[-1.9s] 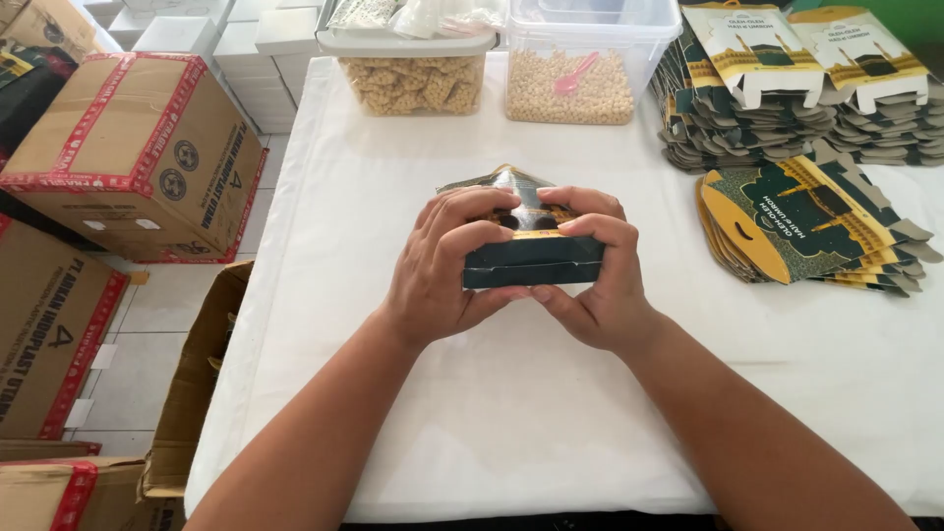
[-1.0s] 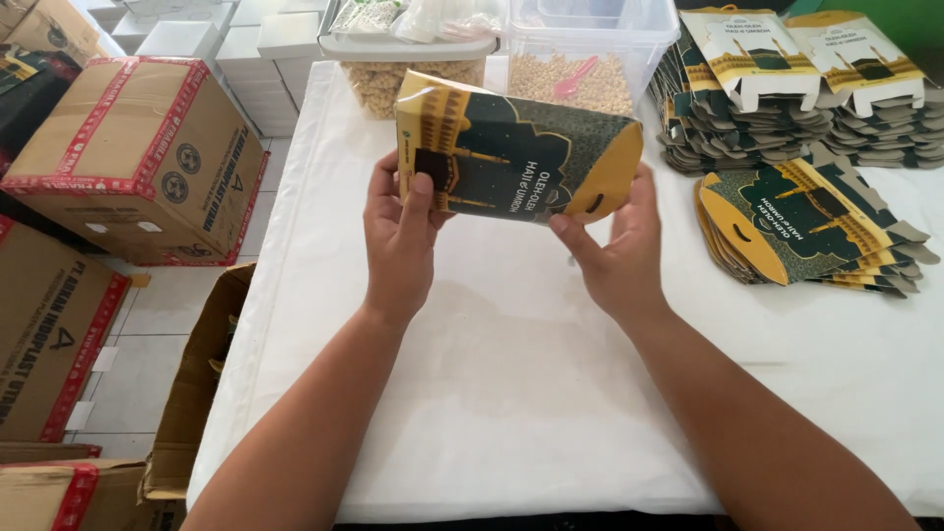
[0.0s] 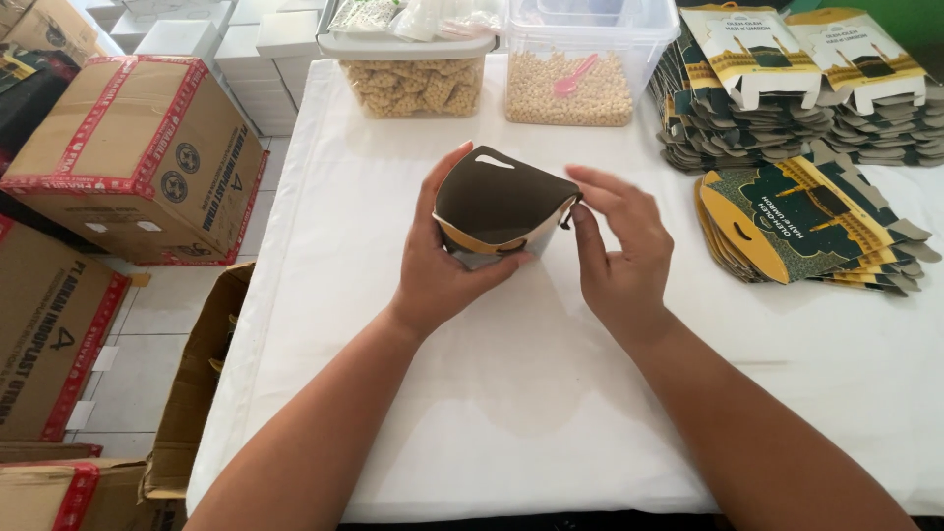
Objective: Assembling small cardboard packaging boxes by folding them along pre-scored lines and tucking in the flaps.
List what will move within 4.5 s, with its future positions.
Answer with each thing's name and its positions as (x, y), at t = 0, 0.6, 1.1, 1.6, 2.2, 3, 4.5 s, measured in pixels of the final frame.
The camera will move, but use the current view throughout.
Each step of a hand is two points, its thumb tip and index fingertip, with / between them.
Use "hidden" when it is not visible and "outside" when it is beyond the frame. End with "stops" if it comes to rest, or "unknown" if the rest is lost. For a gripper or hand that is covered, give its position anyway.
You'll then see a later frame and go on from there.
green and gold cardboard gift box: (501, 211) (506, 214) (523, 232) (526, 245) (518, 249) (519, 231) (523, 258)
left hand: (535, 261)/(465, 146) (514, 246)/(469, 158) (524, 263)/(512, 170) (514, 267)/(508, 181) (495, 242)/(469, 214) (508, 235)/(489, 217) (492, 228)/(493, 190)
right hand: (577, 202)/(565, 181) (578, 197)/(578, 196) (579, 254)/(542, 216) (595, 232)/(572, 196) (545, 256)/(548, 211) (546, 231)/(567, 189) (573, 239)/(559, 221)

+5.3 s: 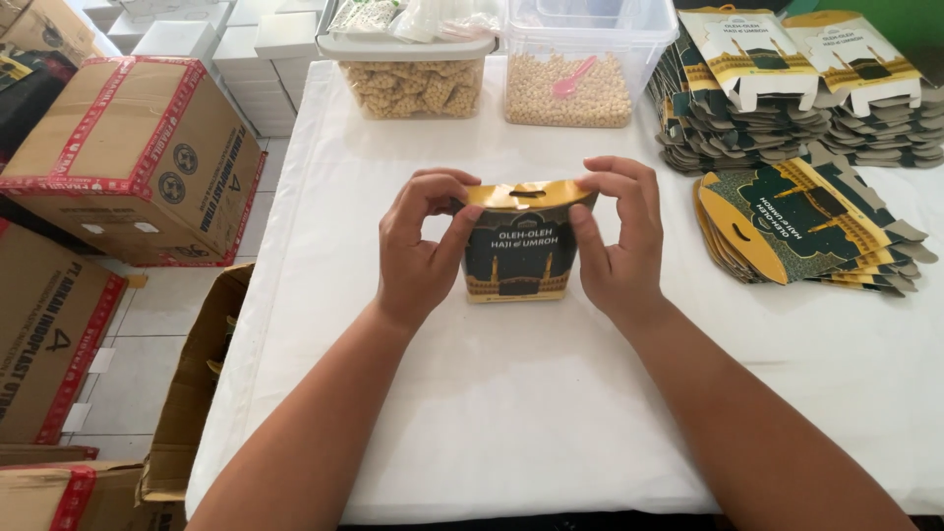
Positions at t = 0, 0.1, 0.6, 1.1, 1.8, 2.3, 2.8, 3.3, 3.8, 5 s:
green and gold cardboard gift box: (521, 242) (519, 232) (522, 224) (460, 243) (79, 360) (177, 472) hidden hidden hidden hidden
green and gold cardboard gift box: (802, 218) (802, 218) (802, 218) (802, 218) (802, 218) (802, 218) (802, 218) (831, 231) (870, 127) (523, 202)
left hand: (474, 205)/(464, 195) (484, 213)/(467, 163) (489, 251)/(466, 139) (422, 281)/(415, 219) (53, 379)/(41, 376) (82, 362)/(69, 347) (516, 243)/(516, 199) (518, 270)/(521, 226) (506, 242)/(509, 213) (498, 227)/(475, 193)
right hand: (583, 205)/(583, 189) (553, 224)/(583, 155) (530, 238)/(590, 138) (520, 287)/(528, 192) (516, 287)/(502, 232) (509, 289)/(498, 235) (638, 280)/(647, 222) (814, 298)/(814, 228) (906, 134)/(930, 147) (572, 219)/(572, 203)

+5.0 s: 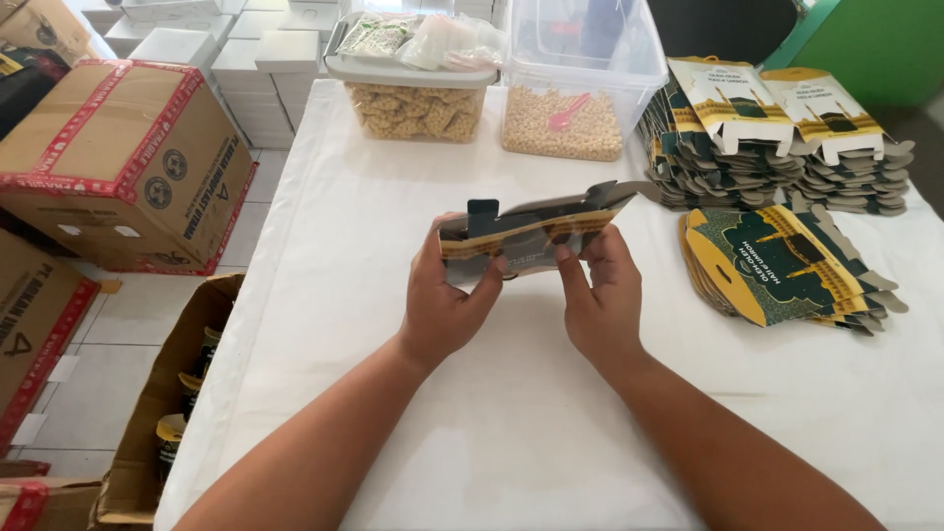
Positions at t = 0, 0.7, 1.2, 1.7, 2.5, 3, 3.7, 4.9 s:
green and gold cardboard gift box: (531, 236) (532, 248) (536, 274) (526, 277) (529, 253) (529, 259) (532, 260) (560, 256)
left hand: (499, 255)/(479, 222) (544, 320)/(488, 188) (520, 323)/(512, 272) (497, 288)/(495, 273) (538, 339)/(549, 284) (528, 315)/(522, 278) (523, 320)/(518, 304) (553, 328)/(556, 303)
right hand: (568, 251)/(570, 236) (540, 292)/(660, 202) (556, 293)/(559, 254) (562, 295)/(561, 263) (545, 331)/(596, 281) (547, 309)/(569, 284) (546, 314)/(539, 301) (569, 325)/(567, 286)

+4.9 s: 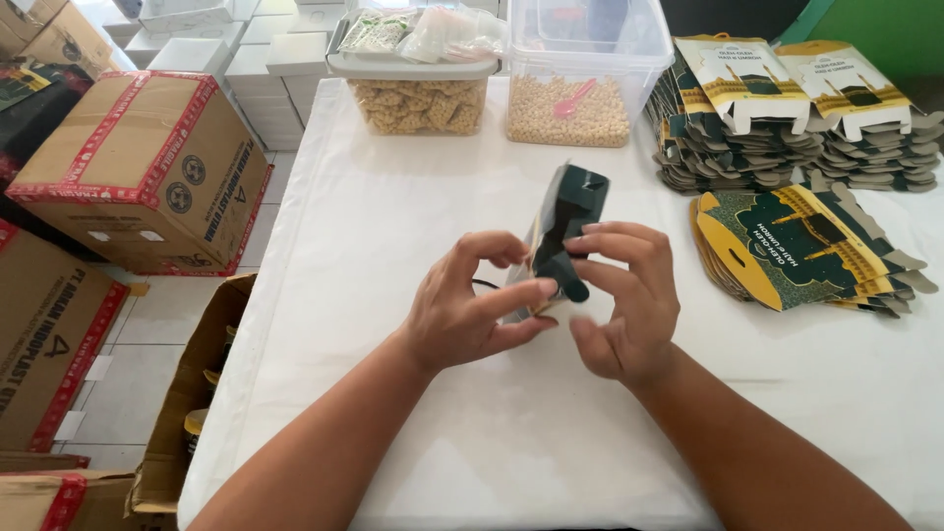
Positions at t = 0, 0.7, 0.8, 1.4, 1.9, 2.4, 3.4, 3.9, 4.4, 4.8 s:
green and gold cardboard gift box: (558, 243) (531, 247) (532, 248) (533, 230) (542, 243) (548, 248) (532, 247) (524, 251) (525, 253) (519, 234)
left hand: (553, 316)/(553, 291) (533, 319)/(530, 302) (533, 316)/(529, 302) (528, 278)/(496, 229) (514, 264)/(504, 237) (529, 283)/(535, 247) (510, 273)/(529, 243) (527, 274)/(534, 258) (535, 282)/(530, 272) (507, 250)/(503, 227)
right hand: (567, 312)/(565, 274) (550, 316)/(542, 301) (551, 311)/(543, 299) (530, 369)/(523, 285) (580, 271)/(577, 241) (547, 261)/(557, 263) (580, 265)/(556, 232) (548, 269)/(551, 248) (542, 273)/(538, 249) (558, 254)/(562, 215)

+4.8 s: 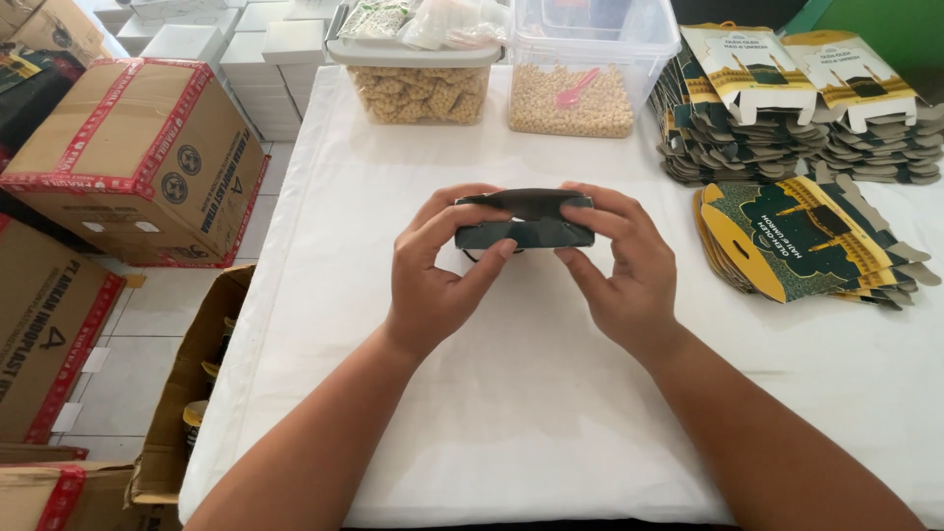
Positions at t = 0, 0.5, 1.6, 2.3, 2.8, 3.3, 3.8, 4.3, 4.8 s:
green and gold cardboard gift box: (524, 224) (525, 225) (559, 281) (550, 259) (550, 257) (555, 257) (538, 215) (541, 252) (543, 258)
left hand: (512, 240)/(508, 217) (512, 243)/(503, 217) (567, 356)/(554, 284) (552, 319)/(535, 267) (548, 319)/(524, 262) (559, 320)/(534, 265) (562, 299)/(534, 206) (525, 304)/(507, 237) (541, 341)/(519, 264)
right hand: (563, 245)/(568, 205) (564, 243)/(568, 205) (631, 348)/(595, 245) (555, 270)/(582, 213) (569, 260)/(584, 213) (574, 253)/(596, 209) (537, 288)/(602, 191) (573, 295)/(603, 209) (548, 320)/(597, 263)

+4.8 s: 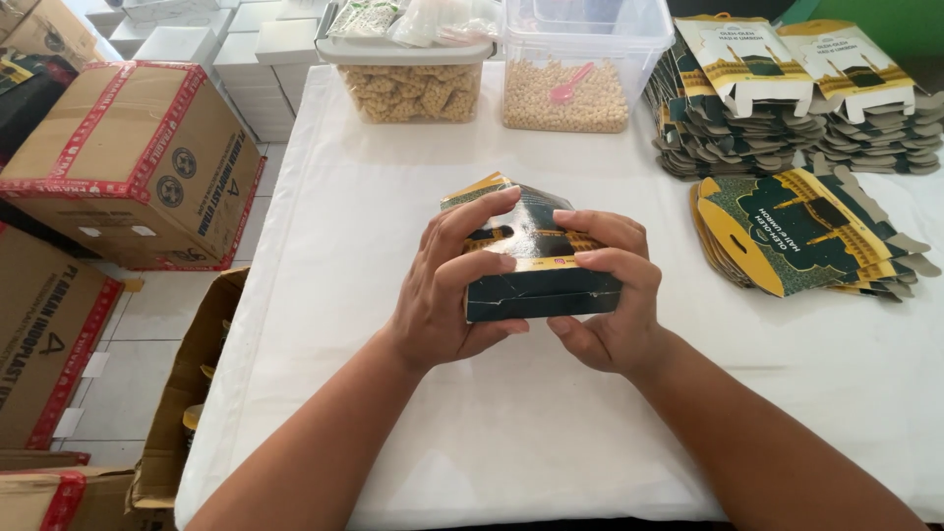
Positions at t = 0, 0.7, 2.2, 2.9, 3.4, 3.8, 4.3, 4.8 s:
green and gold cardboard gift box: (534, 257) (532, 191) (499, 234) (516, 253) (513, 250) (503, 248) stops
left hand: (532, 340)/(509, 263) (467, 223)/(429, 162) (543, 299)/(453, 154) (537, 287)/(505, 187) (550, 314)/(509, 195) (469, 231)/(481, 191) (473, 237)/(470, 199) (469, 231)/(465, 199)
right hand: (540, 319)/(589, 261) (573, 220)/(671, 152) (548, 249)/(532, 199) (561, 283)/(548, 244) (565, 264)/(567, 246) (548, 252)/(549, 219) (531, 264)/(520, 232) (532, 257)/(547, 208)

